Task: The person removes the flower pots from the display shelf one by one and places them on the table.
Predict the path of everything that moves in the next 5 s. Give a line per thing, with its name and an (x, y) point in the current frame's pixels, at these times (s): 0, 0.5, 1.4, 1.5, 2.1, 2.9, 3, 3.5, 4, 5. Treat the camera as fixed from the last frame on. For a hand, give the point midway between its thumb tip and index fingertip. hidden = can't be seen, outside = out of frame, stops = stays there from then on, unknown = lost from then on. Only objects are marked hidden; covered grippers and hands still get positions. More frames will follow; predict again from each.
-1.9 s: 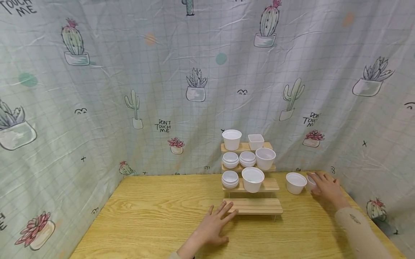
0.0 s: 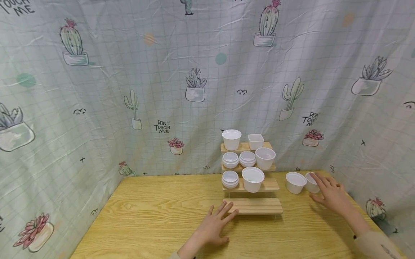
right hand: (310, 186) (299, 187) (286, 193) (285, 194) (275, 193) (264, 189) (262, 187) (254, 184) (249, 181) (242, 182)

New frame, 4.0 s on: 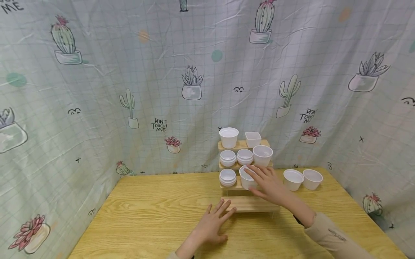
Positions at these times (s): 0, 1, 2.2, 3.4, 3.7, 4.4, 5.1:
wide white round pot: (249, 178) (249, 178) (253, 178) (261, 181) (265, 183) (277, 184) (283, 186)
right hand: (246, 180) (239, 180) (243, 182) (252, 183) (256, 184) (268, 185) (275, 185)

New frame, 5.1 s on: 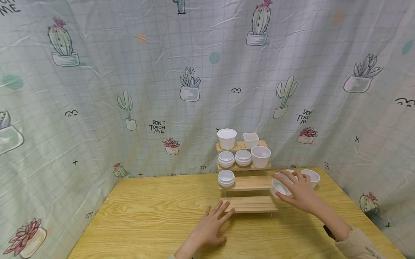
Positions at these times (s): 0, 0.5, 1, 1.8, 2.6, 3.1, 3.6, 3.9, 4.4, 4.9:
wide white round pot: (281, 186) (289, 184) (302, 184) (320, 182) (331, 183) (332, 185) (330, 185) (329, 183) (326, 181) (325, 180)
right hand: (273, 185) (281, 183) (294, 183) (314, 180) (325, 178) (326, 180) (324, 180) (327, 183) (325, 182) (323, 180)

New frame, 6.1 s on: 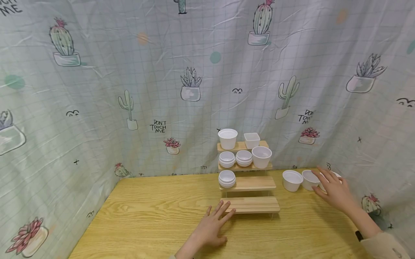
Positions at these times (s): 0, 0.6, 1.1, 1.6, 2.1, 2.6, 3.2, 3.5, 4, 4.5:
right hand: (312, 179) (302, 181) (282, 184) (264, 187) (251, 189) (241, 190) (230, 186) (225, 184) (220, 184) (219, 184)

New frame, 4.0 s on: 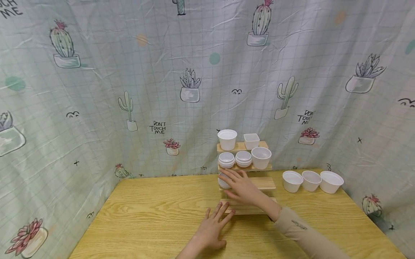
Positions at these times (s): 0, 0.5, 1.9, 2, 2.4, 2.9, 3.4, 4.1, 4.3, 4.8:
small white bulbous pot: (226, 181) (225, 181) (230, 182) (231, 182) (234, 184) (240, 187) (248, 190) (262, 196) (265, 196) (272, 198)
right hand: (220, 184) (219, 184) (223, 186) (224, 186) (228, 187) (232, 189) (240, 193) (255, 200) (258, 200) (265, 201)

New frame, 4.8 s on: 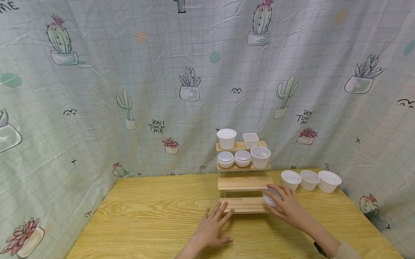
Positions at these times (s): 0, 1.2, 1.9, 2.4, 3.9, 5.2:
small white bulbous pot: (271, 197) (286, 200) (292, 199) stops
right hand: (264, 200) (278, 202) (284, 200) stops

